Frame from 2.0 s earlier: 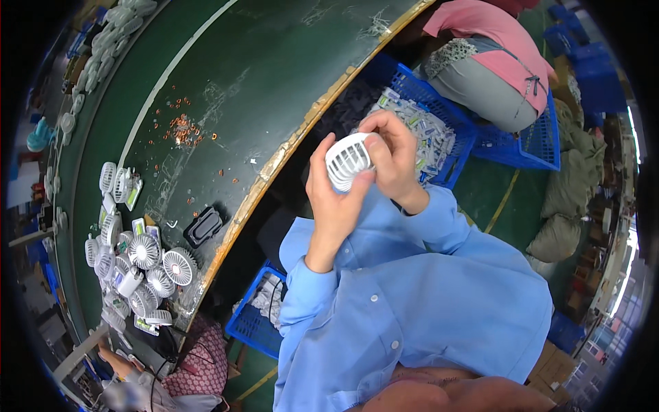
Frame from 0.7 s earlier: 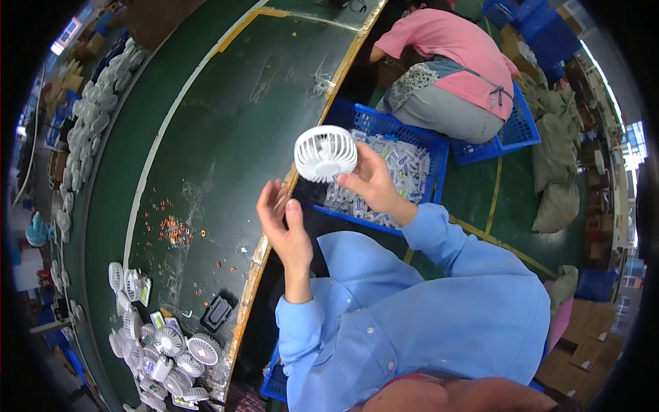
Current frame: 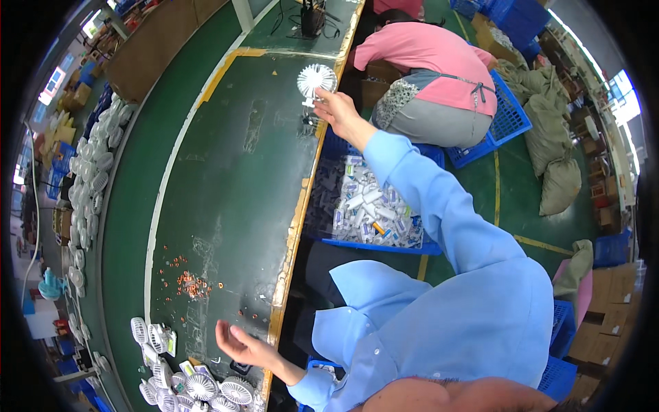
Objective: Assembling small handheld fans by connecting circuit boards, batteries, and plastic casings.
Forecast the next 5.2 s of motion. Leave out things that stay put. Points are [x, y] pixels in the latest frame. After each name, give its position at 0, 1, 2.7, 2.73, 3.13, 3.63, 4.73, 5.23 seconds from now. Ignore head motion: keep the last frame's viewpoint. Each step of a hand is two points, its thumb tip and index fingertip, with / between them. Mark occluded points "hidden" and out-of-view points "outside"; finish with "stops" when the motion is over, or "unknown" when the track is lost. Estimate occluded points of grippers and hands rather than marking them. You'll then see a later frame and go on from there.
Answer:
white fan head with circuit board: [316, 81] [342, 48] [294, 82] [294, 82] [294, 82] [294, 82] [294, 82] hidden
white fan head with circuit board: hidden [151, 349] [227, 307] [234, 307] [273, 281] [288, 304] [316, 294] [311, 322]
white handle casing with green battery: hidden hidden [314, 314] [321, 315] [368, 323] [365, 300] [378, 306] hidden
left hand: [231, 329]/[218, 325] [158, 343]/[140, 347] [264, 291]/[186, 278] [271, 290]/[195, 278] [303, 267]/[256, 266] [255, 288]/[269, 284] [353, 300]/[352, 293] [305, 331]/[295, 325]
right hand: [315, 90]/[316, 91] [336, 48]/[335, 49] [290, 305]/[276, 298] [293, 304]/[281, 302] [352, 306]/[349, 308] [360, 273]/[354, 279] [357, 298]/[360, 302] [381, 238]/[375, 212]

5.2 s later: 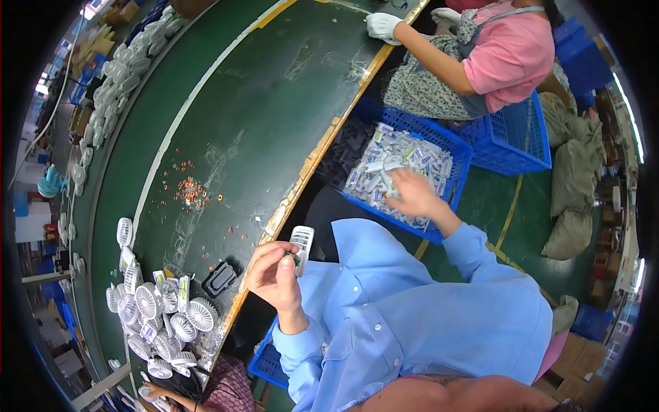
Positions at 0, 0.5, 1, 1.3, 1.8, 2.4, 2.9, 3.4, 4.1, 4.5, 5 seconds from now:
white fan head with circuit board: [300, 248] [326, 231] [330, 70] [331, 51] [329, 53] [329, 53] [329, 53] [329, 53] [329, 53] [329, 53] hidden
white fan head with circuit board: [125, 232] [125, 232] [125, 232] [125, 232] [125, 232] [178, 181] [354, 187] [356, 277] [348, 213] [343, 233] [337, 260]
white handle casing with purple battery: hidden hidden hidden hidden hidden [130, 185] [377, 213] [388, 248] [381, 276] [403, 267] [436, 261]
left hand: [290, 259]/[281, 250] [249, 230]/[245, 216] [160, 266]/[142, 267] [132, 273]/[117, 277] [140, 249]/[130, 250] [119, 209]/[132, 186] [352, 257]/[338, 240] [365, 266]/[354, 266] [362, 251]/[364, 233] [365, 254]/[367, 246] [340, 259]/[344, 253]
right hand: [389, 203]/[391, 176] [333, 233]/[322, 216] [340, 74]/[332, 55] [332, 58]/[338, 34] [371, 183]/[363, 160] [333, 206]/[308, 201] [374, 211]/[358, 214] [372, 218]/[373, 249] [374, 254]/[382, 266] [378, 251]/[404, 255] [437, 242]/[449, 246]

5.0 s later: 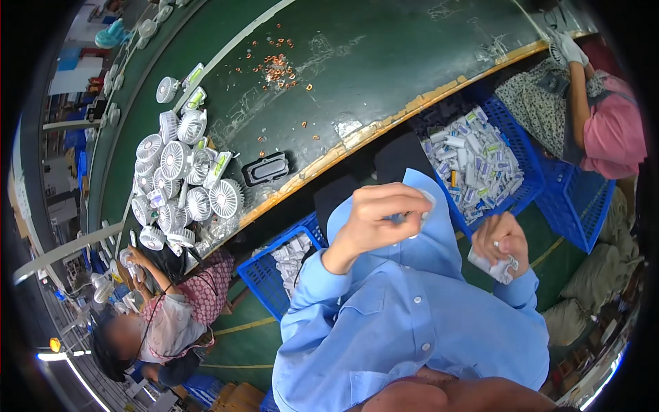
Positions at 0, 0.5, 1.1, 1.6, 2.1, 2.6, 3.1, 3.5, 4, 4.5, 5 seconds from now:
white fan head with circuit board: [420, 209] [425, 179] [469, 41] [501, 7] [505, 8] [505, 8] hidden hidden hidden hidden hidden
white fan head with circuit board: [167, 90] [167, 90] [167, 90] [184, 63] [196, 47] [324, 19] [379, 108] [413, 185] [428, 172] [435, 86] [445, 54]
white handle casing with green battery: [193, 77] [193, 77] [193, 77] [193, 77] outside [340, 8] [437, 224] [485, 253] hidden hidden hidden
left hand: [417, 209]/[426, 205] [341, 148]/[345, 133] [228, 69]/[219, 60] [193, 78]/[190, 58] [207, 46]/[208, 41] [286, 25]/outside [437, 188]/[448, 181] [378, 197]/[381, 189] [326, 139]/[320, 124] [353, 134]/[347, 122] [383, 141]/[384, 115]
right hand: [506, 247]/[507, 257] [434, 183]/[407, 160] [470, 49]/[473, 47] [506, 14]/[511, 25] [477, 142]/[477, 133] [436, 123]/[441, 93] [445, 193]/[446, 194] [484, 239]/[483, 240] [434, 193]/[415, 160] [420, 118]/[408, 99] [453, 73]/[436, 69]

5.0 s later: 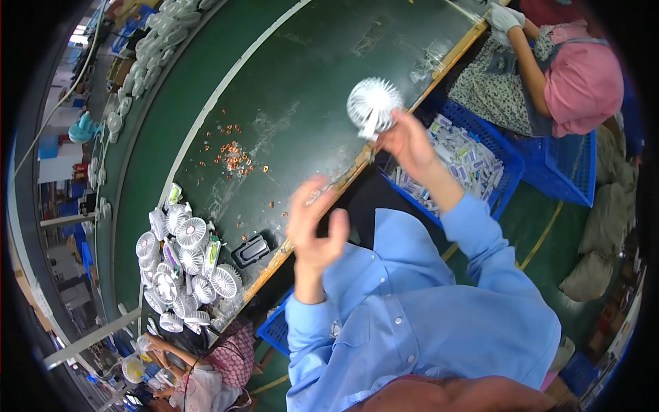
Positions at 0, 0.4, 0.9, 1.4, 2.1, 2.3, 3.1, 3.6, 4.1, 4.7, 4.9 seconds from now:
white fan head with circuit board: [374, 105] [416, 17] [417, 12] [417, 12] [417, 12] [417, 12] hidden hidden hidden hidden hidden
white fan head with circuit board: [192, 233] [197, 231] [186, 230] [307, 206] [374, 246] [375, 264] [357, 209] [399, 60] [389, 26] [397, 27] [397, 27]
white fan head with circuit board: [226, 281] [226, 281] [226, 281] [226, 281] [226, 281] [226, 281] [226, 281] [224, 276] [205, 271] [259, 188] [319, 189]
white handle casing with green battery: hidden hidden [245, 164] [411, 259] [438, 274] [453, 291] hidden hidden hidden hidden hidden
white handle casing with purple battery: hidden hidden hidden hidden hidden hidden hidden hidden [191, 249] [333, 163] [374, 212]
left hand: [339, 211]/[331, 190] [219, 231]/[176, 232] [225, 225]/[152, 230] [342, 220]/[284, 188] [403, 263]/[407, 252] [374, 238]/[372, 238] [286, 233]/[280, 222] [242, 272]/[213, 284] [213, 275]/[195, 278] [208, 205]/[253, 167] [270, 171]/[317, 169]
right hand: [393, 111]/[377, 112] [420, 13]/[416, 16] [368, 163]/[358, 132] [398, 230]/[395, 235] [409, 248]/[407, 256] [432, 285]/[438, 283] [382, 218]/[371, 194] [400, 63]/[403, 66] [388, 30]/[395, 31] [354, 147]/[337, 122] [378, 204]/[368, 204]

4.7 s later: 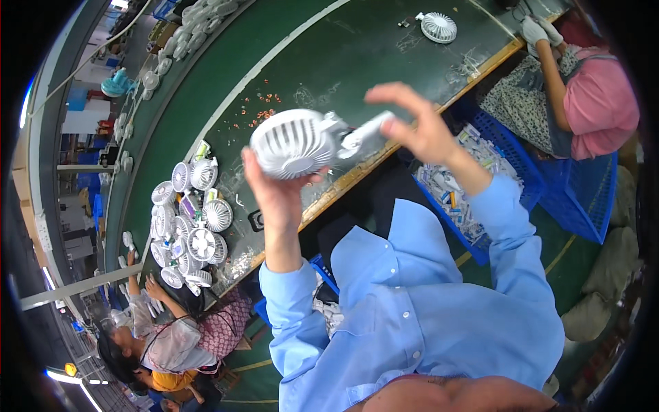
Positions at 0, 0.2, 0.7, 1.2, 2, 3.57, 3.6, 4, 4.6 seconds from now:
white fan head with circuit board: [292, 144] [349, 157] [379, 200] [381, 210] [351, 223] [418, 87] [423, 76] [417, 41] [407, 24]
white fan head with circuit board: [204, 174] [204, 174] [204, 174] [204, 174] [204, 174] [204, 174] [204, 174] [204, 174] [197, 162]
white handle casing with purple battery: [366, 135] [396, 190] [427, 233] [441, 223] [432, 220] hidden hidden hidden hidden
white handle casing with green battery: [202, 151] [202, 151] [202, 151] [202, 151] [202, 151] [202, 151] [202, 151] [202, 151] [212, 137]
left hand: [240, 151]/[289, 127] [305, 131]/[348, 142] [382, 198]/[376, 170] [382, 207]/[371, 185] [340, 225]/[328, 196] [296, 171]/[270, 158] [280, 170]/[252, 160] [210, 187]/[186, 184] [214, 161]/[185, 162]
right hand: [387, 125]/[374, 100] [401, 182]/[392, 182] [433, 221]/[411, 218] [440, 205]/[424, 198] [432, 194]/[418, 202] [431, 64]/[428, 74] [433, 54]/[431, 65] [399, 71]/[404, 68] [401, 40]/[403, 25]

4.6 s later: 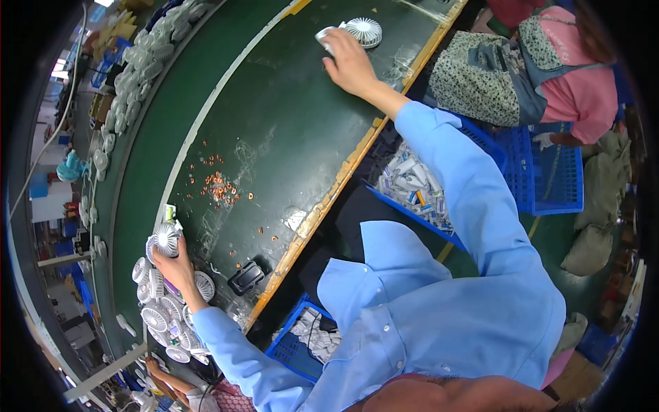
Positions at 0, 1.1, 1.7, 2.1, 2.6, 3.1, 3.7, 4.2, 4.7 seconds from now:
white fan head with circuit board: [329, 39] [348, 39] stops
white fan head with circuit board: [163, 245] [295, 273] [332, 267] [345, 261] [344, 287] [363, 303] [349, 125] [348, 58] [320, 106]
white fan head with circuit board: hidden [154, 287] [154, 287] [154, 287] [154, 287] [154, 287] [154, 287] [153, 285] [230, 292]
white handle casing with green battery: [170, 215] [382, 290] [393, 292] [414, 285] [465, 275] hidden hidden hidden hidden
white handle casing with purple battery: hidden [170, 289] [170, 289] [170, 289] [170, 289] [170, 289] [170, 289] [170, 289] [324, 241]
left hand: [180, 237]/[153, 244] [340, 261]/[255, 229] [350, 264]/[294, 249] [388, 267]/[387, 262] [341, 250]/[338, 249] [336, 276]/[327, 266] [205, 286]/[178, 288] [163, 292]/[159, 290] [228, 264]/[220, 260]
right hand: [328, 57]/[325, 41] [372, 252]/[377, 262] [383, 247]/[393, 261] [399, 256]/[408, 264] [445, 258]/[459, 262] [387, 286]/[373, 228] [378, 126]/[360, 102] [361, 69]/[360, 43] [303, 264]/[285, 248]

